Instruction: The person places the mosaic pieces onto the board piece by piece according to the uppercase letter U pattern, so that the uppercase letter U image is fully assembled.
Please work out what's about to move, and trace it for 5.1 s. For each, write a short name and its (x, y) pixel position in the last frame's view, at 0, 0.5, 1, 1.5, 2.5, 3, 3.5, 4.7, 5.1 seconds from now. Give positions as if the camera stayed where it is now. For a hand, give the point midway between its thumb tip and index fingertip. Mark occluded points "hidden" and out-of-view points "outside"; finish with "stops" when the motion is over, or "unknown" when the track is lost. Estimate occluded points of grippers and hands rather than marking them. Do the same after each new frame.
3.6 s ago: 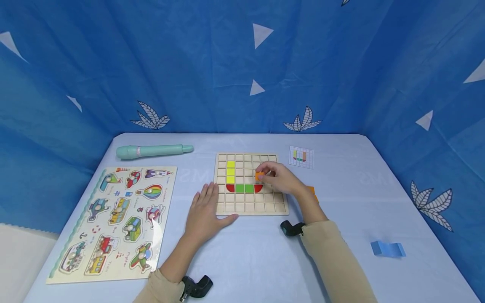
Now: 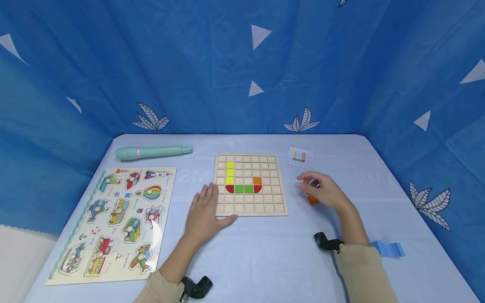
orange square mosaic tile: (309, 190) (309, 190) (309, 190) (309, 190) (309, 189) (308, 186) (292, 177) (258, 171) (257, 172)
right hand: (299, 184) (308, 185) (308, 187) (309, 190) (310, 190) (308, 186) (291, 177) (255, 170) (254, 170)

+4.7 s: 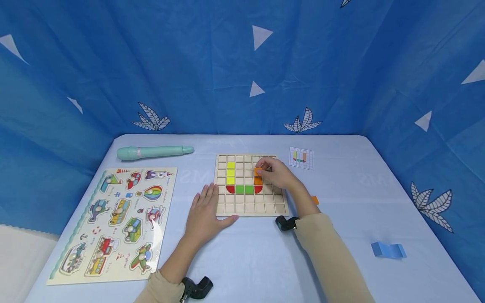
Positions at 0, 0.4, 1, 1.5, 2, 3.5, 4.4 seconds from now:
right hand: (256, 170) (255, 170) (255, 171) (255, 171) (254, 172) (308, 184) (314, 193)

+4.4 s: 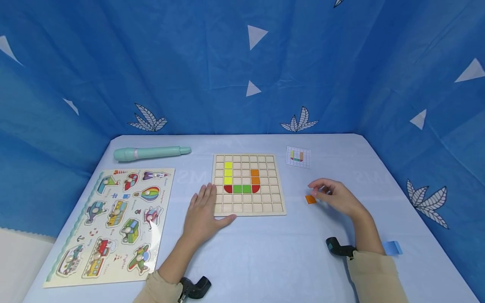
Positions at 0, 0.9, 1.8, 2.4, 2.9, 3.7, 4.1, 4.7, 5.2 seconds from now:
orange square mosaic tile: (311, 199) (310, 199) (310, 198) (312, 193) (305, 180) (277, 164) (265, 162) (255, 160) (255, 162)
right hand: (311, 192) (311, 197) (311, 201) (311, 195) (303, 181) (275, 164) (262, 162) (252, 159) (251, 161)

